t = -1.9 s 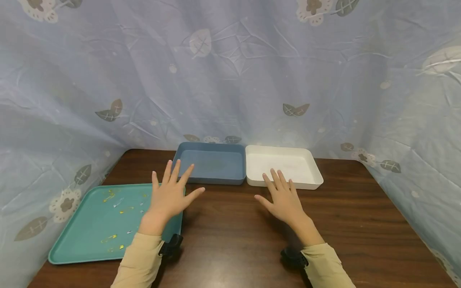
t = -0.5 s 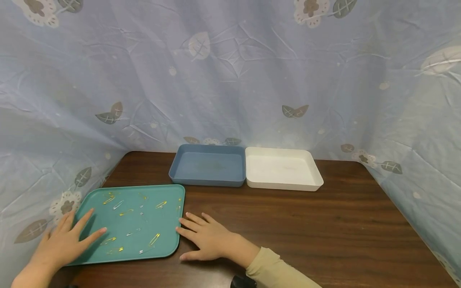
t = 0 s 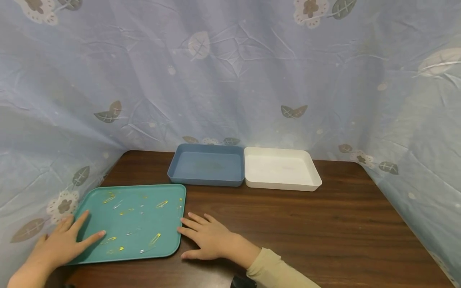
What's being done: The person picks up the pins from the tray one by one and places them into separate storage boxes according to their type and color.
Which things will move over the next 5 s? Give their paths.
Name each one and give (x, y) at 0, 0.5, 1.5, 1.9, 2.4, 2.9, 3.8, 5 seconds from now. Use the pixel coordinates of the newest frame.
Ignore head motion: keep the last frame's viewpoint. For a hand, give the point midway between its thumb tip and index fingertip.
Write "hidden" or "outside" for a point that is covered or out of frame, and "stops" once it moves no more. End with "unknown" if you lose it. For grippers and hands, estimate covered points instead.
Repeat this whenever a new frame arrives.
teal tray: (122, 223) (146, 221) (197, 220) (219, 220) (245, 221) (251, 221) stops
left hand: (95, 217) (115, 223) (155, 231) (175, 231) (199, 232) (206, 232) (197, 181) (184, 158)
right hand: (179, 240) (199, 240) (248, 238) (270, 238) (293, 237) (299, 230) (295, 215) (293, 218)

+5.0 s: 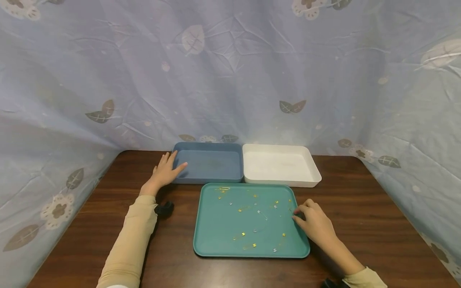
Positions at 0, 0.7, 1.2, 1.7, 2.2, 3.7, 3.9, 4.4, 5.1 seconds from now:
silver safety pin: (292, 212) (289, 213) (288, 204) (278, 194) (261, 186) (227, 156) (226, 152) stops
right hand: (293, 216) (293, 215) (292, 209) (282, 198) (264, 188) (230, 158) (229, 153) (232, 148) (231, 147)

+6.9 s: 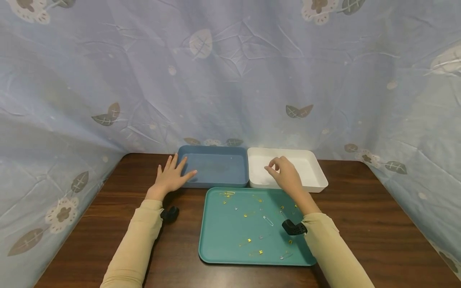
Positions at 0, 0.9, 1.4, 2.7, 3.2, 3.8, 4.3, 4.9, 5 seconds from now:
silver safety pin: (280, 212) (280, 212) (280, 212) (280, 217) (278, 215) (273, 203) (266, 196) (249, 189) (246, 188)
right hand: (267, 168) (282, 196) (284, 210) (285, 220) (282, 217) (276, 206) (271, 198) (254, 192) (252, 191)

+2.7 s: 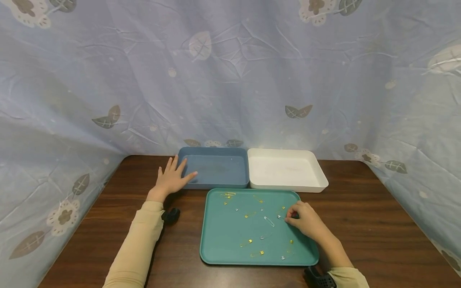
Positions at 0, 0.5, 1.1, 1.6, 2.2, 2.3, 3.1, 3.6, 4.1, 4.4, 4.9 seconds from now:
silver safety pin: (281, 218) (278, 215) (273, 203) (267, 197) (250, 189) (247, 189) (232, 178) (227, 165) (224, 155) (222, 151) (223, 151)
right hand: (286, 220) (283, 217) (277, 206) (271, 198) (254, 193) (252, 192) (236, 177) (231, 165) (228, 154) (226, 150) (224, 147)

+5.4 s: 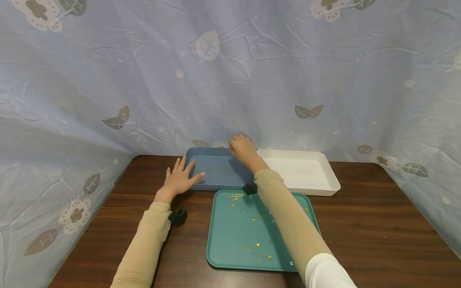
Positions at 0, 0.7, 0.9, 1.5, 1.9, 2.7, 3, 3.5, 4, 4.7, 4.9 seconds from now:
silver safety pin: (231, 154) hidden hidden hidden (239, 160) stops
right hand: (230, 149) (231, 153) (233, 154) (239, 162) (250, 169) (269, 191) (271, 199) (272, 207) (274, 210) (274, 210) (272, 207)

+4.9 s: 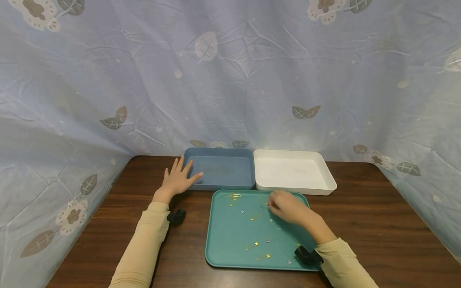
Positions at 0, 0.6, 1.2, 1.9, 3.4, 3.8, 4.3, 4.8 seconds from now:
silver safety pin: (265, 206) (255, 195) (245, 177) (233, 160) (223, 160) stops
right hand: (270, 206) (258, 194) (247, 175) (236, 159) (226, 155) (225, 156) (227, 160) (233, 169)

